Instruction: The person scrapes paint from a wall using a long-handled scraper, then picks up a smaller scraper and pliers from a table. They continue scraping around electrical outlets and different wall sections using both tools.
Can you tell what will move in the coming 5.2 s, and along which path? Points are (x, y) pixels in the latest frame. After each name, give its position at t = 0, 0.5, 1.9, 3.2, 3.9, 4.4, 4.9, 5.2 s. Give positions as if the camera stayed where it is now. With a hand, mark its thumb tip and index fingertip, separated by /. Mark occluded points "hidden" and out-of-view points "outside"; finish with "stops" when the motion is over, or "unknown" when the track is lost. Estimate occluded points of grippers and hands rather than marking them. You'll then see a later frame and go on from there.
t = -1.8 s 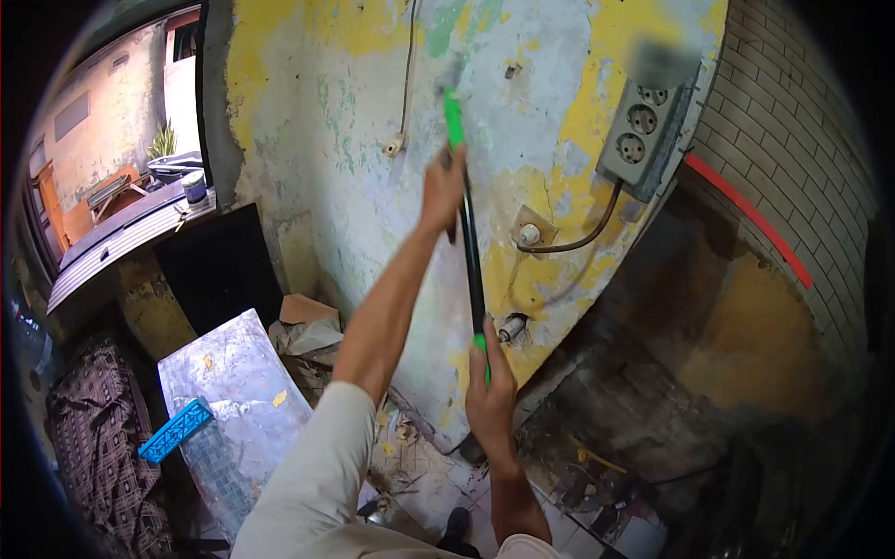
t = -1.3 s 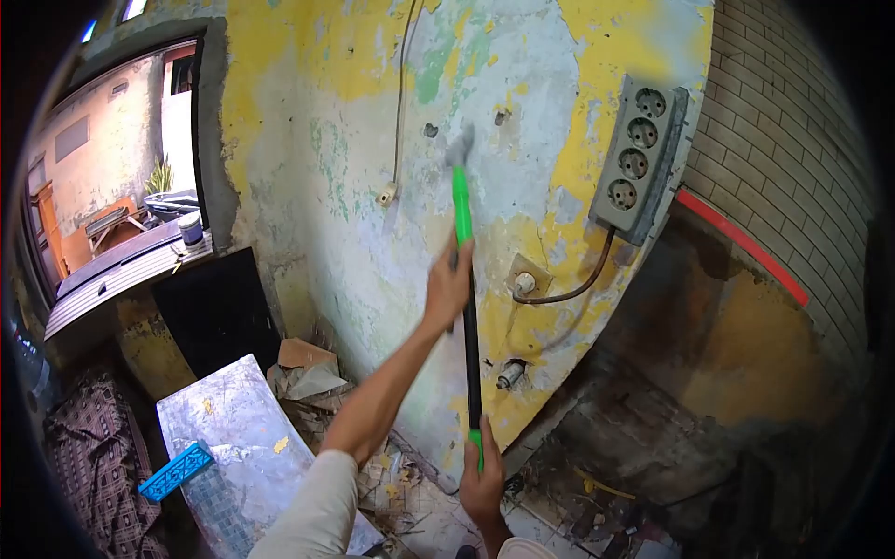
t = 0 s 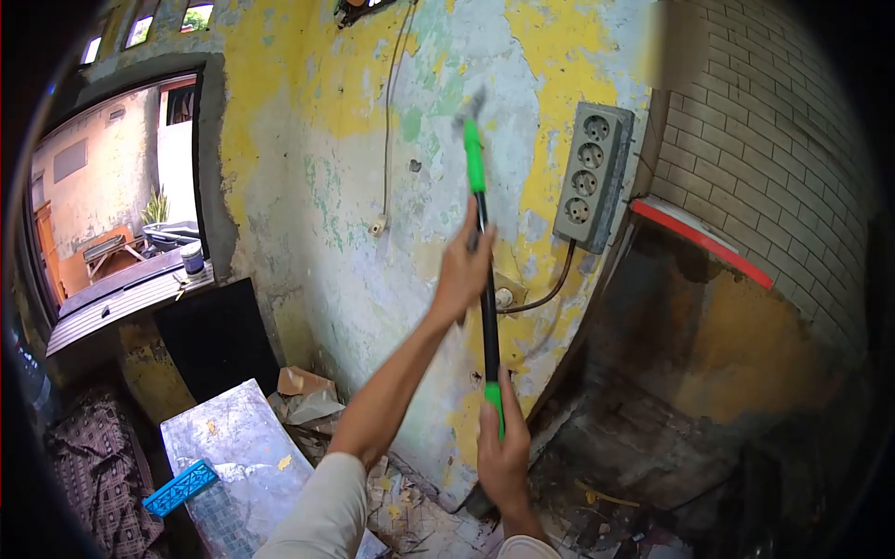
long green and black scraper: (484, 252) (485, 271) (469, 373) (448, 420) (354, 318) (449, 418) (396, 367) (364, 332)
small dark-handled scraper: (468, 266) (470, 281) (467, 405) (447, 442) (350, 335) (452, 444) (402, 400) (360, 350)
left hand: (492, 226)/(470, 197) (491, 244)/(468, 212) (477, 375)/(456, 348) (452, 418)/(432, 401) (354, 303)/(344, 301) (457, 426)/(435, 411) (401, 365)/(388, 358) (365, 320)/(356, 318)
right hand: (490, 404)/(505, 369) (495, 416)/(505, 384) (485, 495)/(500, 472) (477, 523)/(484, 507) (372, 372)/(377, 360) (489, 517)/(496, 500) (430, 452)/(434, 435) (389, 386)/(394, 374)

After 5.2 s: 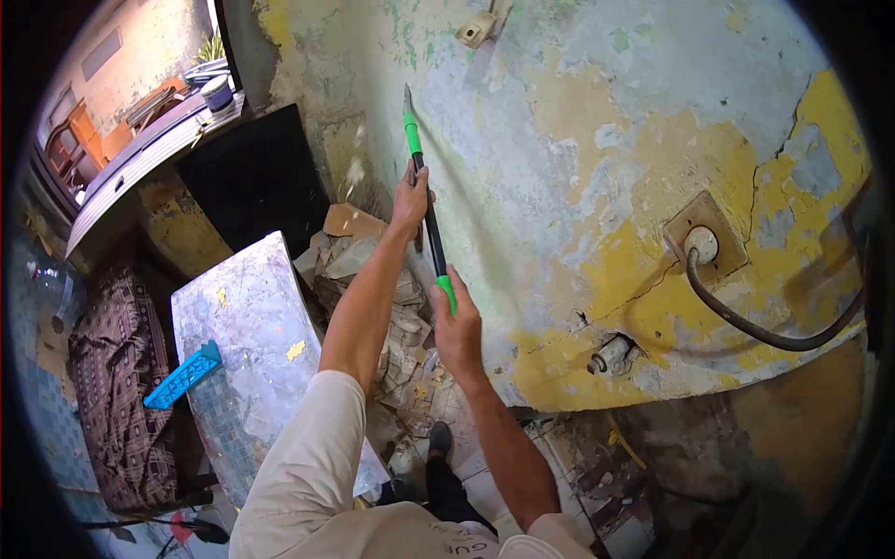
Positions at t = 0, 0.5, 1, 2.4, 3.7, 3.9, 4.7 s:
long green and black scraper: (425, 196) (525, 415) (425, 225) (462, 300) (490, 364) (490, 362) (528, 374)
small dark-handled scraper: (417, 217) (515, 451) (420, 245) (453, 327) (484, 398) (483, 402) (513, 408)
left hand: (433, 175)/(420, 168) (529, 429)/(509, 396) (429, 203)/(418, 194) (472, 291)/(447, 272) (492, 361)/(480, 343) (492, 361)/(479, 343) (528, 386)/(507, 352)
right hand: (445, 299)/(458, 277) (522, 543)/(535, 528) (441, 321)/(453, 302) (484, 410)/(490, 403) (496, 490)/(512, 469) (497, 489)/(511, 470) (527, 512)/(541, 495)

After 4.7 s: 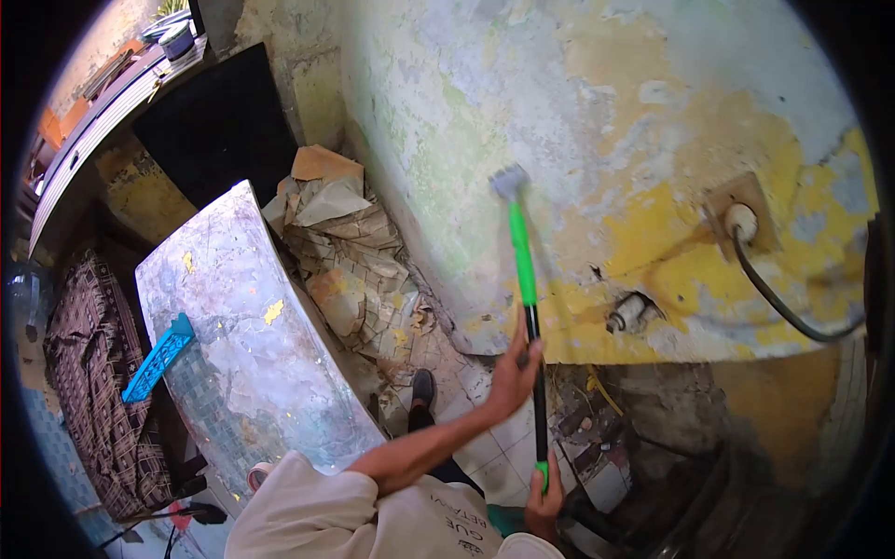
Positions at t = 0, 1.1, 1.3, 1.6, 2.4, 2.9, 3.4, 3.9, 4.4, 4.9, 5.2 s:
long green and black scraper: (533, 328) (617, 250) (588, 87) (590, 160) (665, 247) (711, 169) (770, 154) (744, 103) (745, 70) hidden (760, 37)
small dark-handled scraper: (522, 366) (584, 270) (538, 108) (544, 184) (628, 304) (683, 174) (672, 133) (646, 104) (646, 67) hidden (667, 40)
left hand: (537, 342)/(513, 306) (629, 231)/(587, 166) (577, 24)/(545, 6) (596, 118)/(560, 68) (678, 261)/(657, 170) (735, 149)/(694, 57) (777, 47)/outside outside outside unknown
right hand: (535, 471)/(546, 452) (565, 483)/(587, 444) (606, 348)/(625, 288) (558, 417)/(579, 367) (551, 462)/(578, 429) (590, 426)/(610, 381) (596, 481)/(654, 400) (585, 440)/(644, 365) (619, 401)/(673, 330) unknown

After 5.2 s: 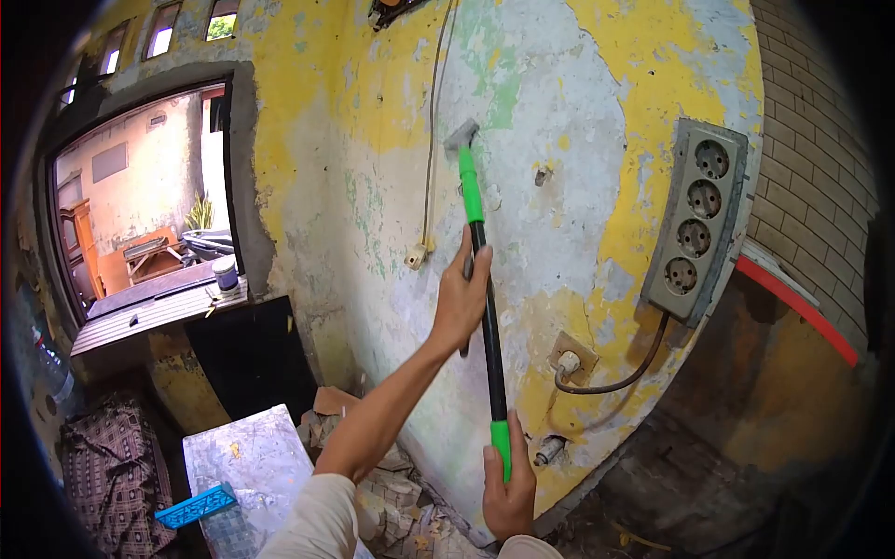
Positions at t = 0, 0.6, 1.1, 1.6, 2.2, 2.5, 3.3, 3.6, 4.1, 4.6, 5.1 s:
long green and black scraper: (484, 286) (521, 300) (575, 239) (543, 142) (564, 393) (528, 434) (516, 423) (509, 475) (524, 459) (491, 444) (445, 382)
small dark-handled scraper: (466, 307) (503, 300) (558, 209) (508, 159) (551, 425) (517, 459) (506, 441) (501, 503) (514, 495) (487, 468) (436, 392)
left hand: (486, 240)/(462, 216) (523, 270)/(499, 235) (588, 190)/(555, 157) (544, 77)/(537, 91) (573, 401)/(549, 355) (535, 438)/(515, 404) (519, 422)/(499, 392) (514, 485)/(495, 458) (531, 471)/(509, 438) (496, 439)/(477, 416) (441, 348)/(433, 339)
right hand: (491, 439)/(510, 402) (507, 472)/(529, 439) (553, 434)/(580, 394) (542, 319)/(570, 272) outside/(557, 534) outside/(538, 552) (520, 557)/(535, 534) outside outside outside/(519, 549) (474, 477)/(482, 455)

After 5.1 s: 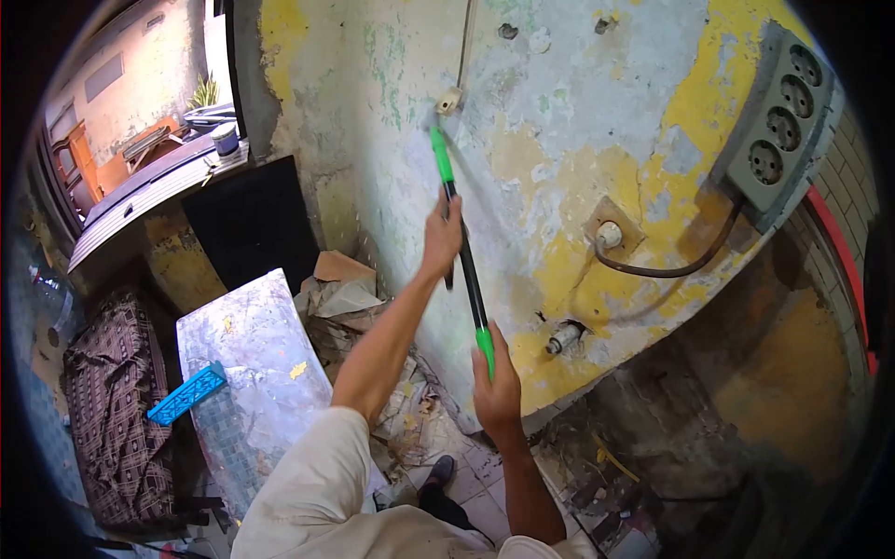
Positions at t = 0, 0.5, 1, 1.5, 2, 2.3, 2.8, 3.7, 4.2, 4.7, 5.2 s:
long green and black scraper: (460, 238) (462, 298) (496, 403) (489, 445) (446, 484) (457, 483) (550, 442) (646, 334) (439, 219) (260, 208) (261, 145)
small dark-handled scraper: (447, 252) (461, 328) (485, 442) (364, 517) outside outside (231, 513) (230, 511) (224, 511) (224, 512) (219, 505)
left hand: (459, 200)/(450, 191) (464, 287)/(455, 275) (498, 424)/(481, 396) (365, 529)/(353, 528) outside outside (242, 513)/(230, 511) (242, 515)/(229, 511) (229, 504)/(230, 511) (236, 490)/(210, 479) (234, 492)/(222, 470)
right hand: (481, 357)/(493, 330) (491, 414)/(501, 394) (482, 507)/(492, 502) (482, 535)/(485, 541) (496, 549)/(492, 546) outside (553, 555)/(565, 543) (576, 506)/(578, 492) (464, 425)/(462, 407) (298, 369)/(304, 344) (253, 332)/(260, 324)

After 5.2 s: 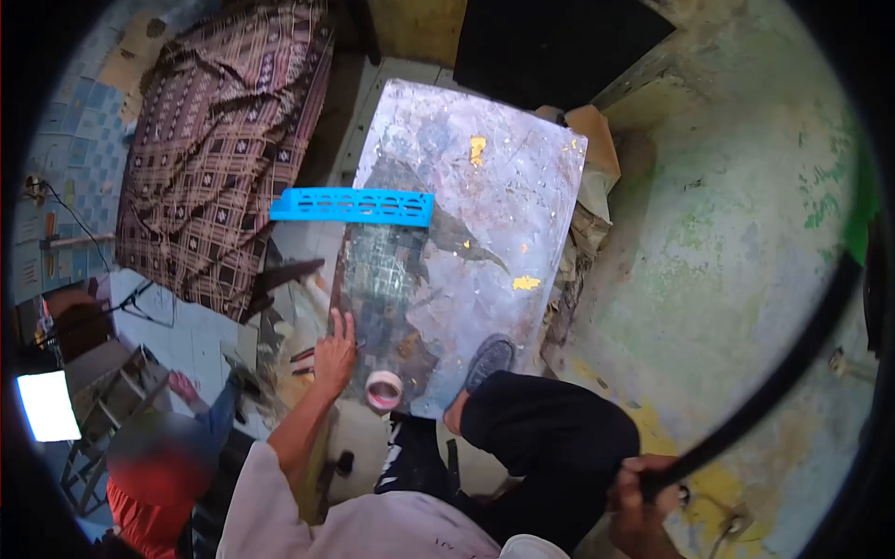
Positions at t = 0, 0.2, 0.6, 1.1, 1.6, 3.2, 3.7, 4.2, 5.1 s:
long green and black scraper: (832, 300) (691, 183) (557, 204) (551, 255) (715, 263) (613, 418) (528, 462) (788, 357) hidden
small dark-handled scraper: (319, 355) (321, 358) (320, 359) (325, 350) (276, 395) (437, 156) (451, 175) hidden hidden
left hand: (344, 345)/(345, 314) (342, 347)/(345, 315) (344, 348)/(346, 316) (360, 344)/(360, 342) (328, 353)/(324, 340) (432, 165)/(439, 150) (435, 175)/(470, 163) unknown
right hand: (626, 474)/(635, 461) (627, 440)/(627, 429) (613, 437)/(615, 425) (620, 483)/(627, 467) (681, 508)/(676, 500) outside outside unknown

